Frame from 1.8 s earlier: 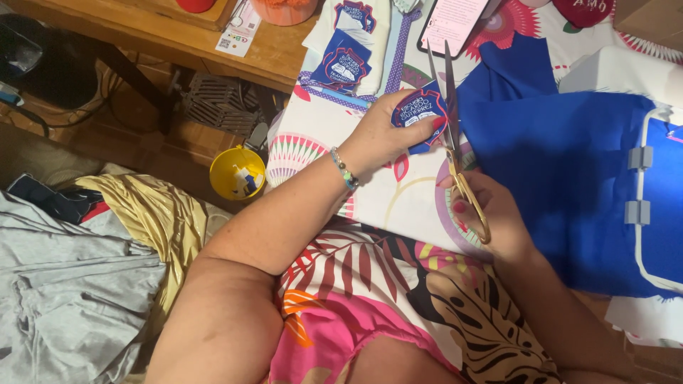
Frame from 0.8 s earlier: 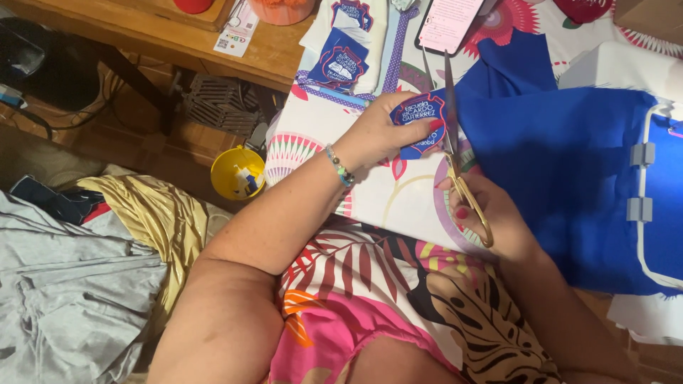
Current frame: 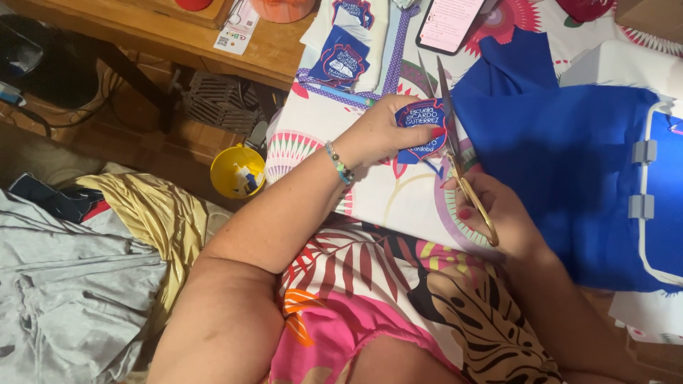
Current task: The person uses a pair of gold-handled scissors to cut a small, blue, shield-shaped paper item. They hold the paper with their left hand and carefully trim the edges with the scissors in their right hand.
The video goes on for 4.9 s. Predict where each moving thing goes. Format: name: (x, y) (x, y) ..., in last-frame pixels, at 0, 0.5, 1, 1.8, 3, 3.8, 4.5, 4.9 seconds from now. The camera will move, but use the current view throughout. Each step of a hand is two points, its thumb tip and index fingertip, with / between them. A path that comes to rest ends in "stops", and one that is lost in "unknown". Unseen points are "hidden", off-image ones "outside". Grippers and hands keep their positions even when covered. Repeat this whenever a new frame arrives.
blue shield-shaped patch: (422, 127) (421, 128) (421, 131) (431, 134) (432, 136) (423, 128) stops
left hand: (432, 131)/(434, 126) (432, 132)/(436, 126) (433, 128)/(437, 127) (437, 129)/(448, 120) (438, 128)/(449, 123) (436, 122)/(438, 117) stops
right hand: (455, 211)/(450, 187) (455, 214)/(451, 190) (456, 210)/(449, 183) (451, 200)/(436, 180) (451, 194)/(434, 184) (460, 209)/(453, 185) (459, 203)/(452, 184) (457, 202)/(450, 186)

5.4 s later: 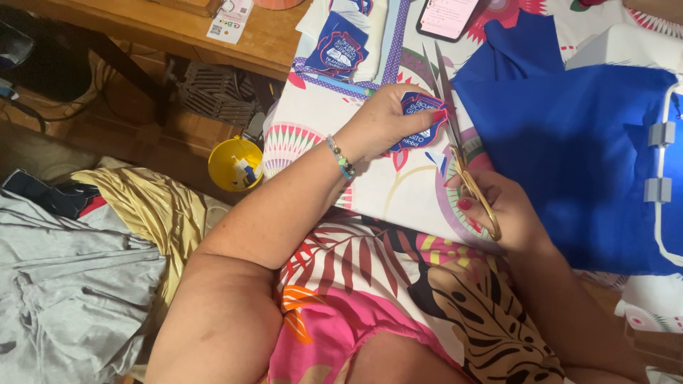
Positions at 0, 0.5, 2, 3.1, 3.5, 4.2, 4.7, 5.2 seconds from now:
gold-handled scissors: (457, 147) (457, 147) (459, 148) (458, 147) (456, 149) (457, 159) stops
blue shield-shaped patch: (422, 119) (423, 121) (419, 93) (423, 103) (426, 106) (425, 109) (428, 111) (428, 105)
left hand: (438, 115)/(439, 111) (439, 117)/(442, 113) (434, 118)/(434, 112) (440, 130)/(446, 111) (437, 134)/(444, 117) (433, 140)/(431, 142) (428, 141)/(424, 144) (431, 135)/(425, 145)
right hand: (456, 200)/(453, 181) (456, 199)/(452, 181) (462, 203)/(457, 187) (465, 200)/(453, 182) (461, 207)/(453, 185) (468, 218)/(459, 191) stops

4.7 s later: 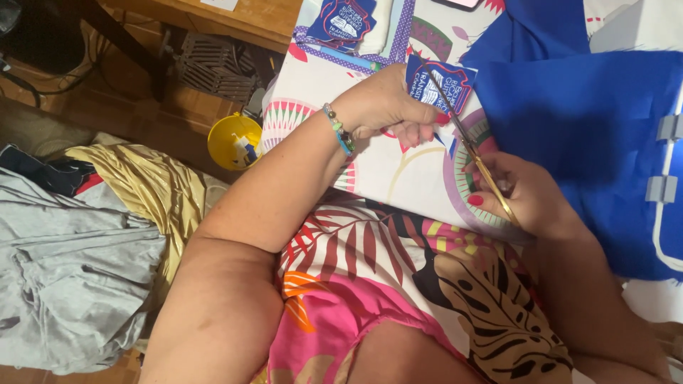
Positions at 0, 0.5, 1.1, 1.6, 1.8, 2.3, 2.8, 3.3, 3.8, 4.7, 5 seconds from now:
gold-handled scissors: (467, 144) (469, 139) (469, 139) (466, 132) (465, 129) (472, 126) (476, 126) (472, 123) (470, 125) (471, 124) (479, 111)
blue shield-shaped patch: (440, 87) (440, 81) (440, 78) (437, 80) (434, 79) (445, 73) (442, 101) (442, 112) (446, 114) (452, 123) (463, 124)
left hand: (439, 121)/(434, 124) (443, 114)/(435, 125) (443, 112)/(434, 124) (444, 109)/(445, 115) (445, 110)/(449, 111) (437, 73)/(434, 43) (455, 95)/(455, 91) (456, 102)/(457, 97) (457, 100)/(462, 95) (458, 101)/(460, 102) (460, 102)/(466, 105)
right hand: (471, 201)/(470, 173) (474, 199)/(471, 169) (472, 199)/(471, 170) (464, 192)/(462, 172) (463, 189)/(461, 167) (467, 179)/(466, 169) (479, 180)/(462, 164) (474, 184)/(457, 161) (473, 183)/(449, 158) (468, 190)/(447, 175) (471, 182)/(445, 186)

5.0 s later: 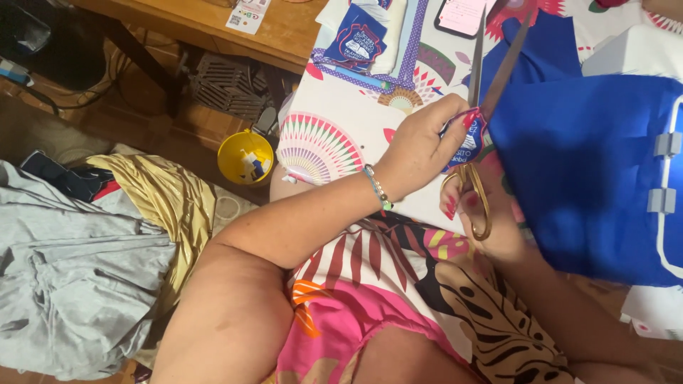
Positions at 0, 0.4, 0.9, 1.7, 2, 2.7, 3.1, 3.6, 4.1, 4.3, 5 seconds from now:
gold-handled scissors: (480, 128) (484, 125) (480, 124) (480, 123) (471, 142) (467, 154) (467, 151) (467, 152) (468, 159) (469, 160) (468, 167)
blue shield-shaped patch: (465, 139) (468, 139) (467, 142) (468, 141) (451, 133) (440, 142) (445, 150) (443, 152) (442, 154) (442, 154) (436, 153)
left hand: (463, 119)/(468, 122) (466, 118)/(471, 124) (467, 120)/(468, 128) (465, 121)/(469, 126) (456, 118)/(459, 116) (452, 120)/(457, 122) (454, 126)/(459, 133) (451, 129)/(457, 136) (452, 132)/(459, 138) (453, 134)/(461, 140) (453, 141)/(457, 145)
right hand: (473, 193)/(449, 198) (473, 192)/(454, 192) (486, 193)/(455, 183) (487, 191)/(450, 168) (475, 195)/(449, 185) (477, 207)/(457, 183) (466, 207)/(453, 185) (464, 209)/(454, 185) (472, 212)/(459, 189) (475, 215)/(459, 190) (474, 221)/(461, 209)

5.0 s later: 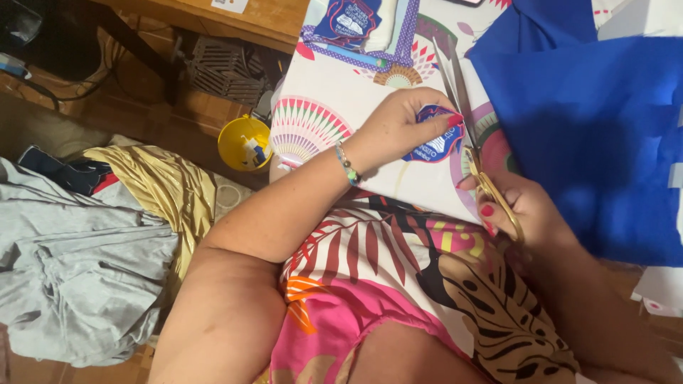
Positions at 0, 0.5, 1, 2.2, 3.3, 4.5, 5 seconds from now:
gold-handled scissors: (470, 147) (477, 154) (476, 154) (528, 83) (453, 126) (459, 129) (455, 142)
blue shield-shaped patch: (434, 133) (435, 140) (433, 139) (450, 128) (420, 88) (424, 90) (430, 88)
left hand: (452, 119)/(457, 124) (451, 128)/(457, 129) (449, 129)/(456, 128) (446, 139)/(439, 147) (418, 93)/(416, 88) (418, 97)/(416, 92) (428, 104)/(430, 94)
right hand: (476, 204)/(462, 191) (482, 213)/(470, 189) (481, 214)/(473, 190) (465, 138)/(480, 124) (455, 186)/(447, 152) (465, 190)/(450, 165) (459, 202)/(453, 176)

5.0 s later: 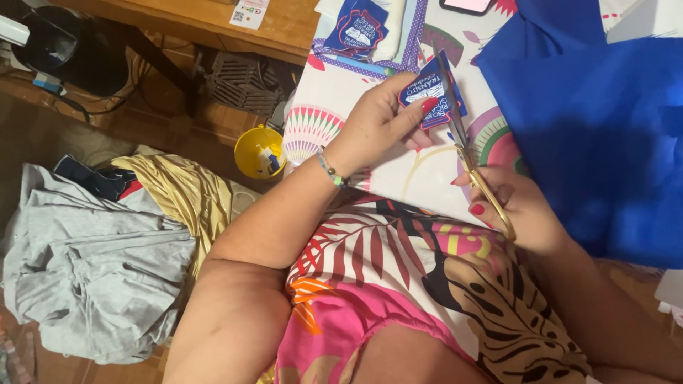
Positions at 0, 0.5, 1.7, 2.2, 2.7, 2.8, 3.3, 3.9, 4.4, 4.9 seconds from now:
blue shield-shaped patch: (434, 94) (432, 101) (431, 105) (431, 107) (433, 109) (433, 113) (435, 123) (437, 144) (443, 147) (452, 144)
left hand: (433, 109)/(435, 99) (440, 128)/(440, 133) (438, 133)/(438, 131) (438, 136)/(439, 134) (435, 119)/(426, 108) (436, 120)/(430, 107) (430, 119)/(435, 103) (442, 129)/(439, 131) (448, 132)/(449, 132) (446, 130)/(445, 132)
right hand: (466, 204)/(461, 179) (472, 214)/(460, 187) (470, 215)/(462, 186) (473, 216)/(457, 187) (469, 208)/(457, 183) (469, 205)/(456, 181) (470, 204)/(458, 179) (480, 212)/(471, 195) (473, 199)/(454, 181) (486, 199)/(450, 204)

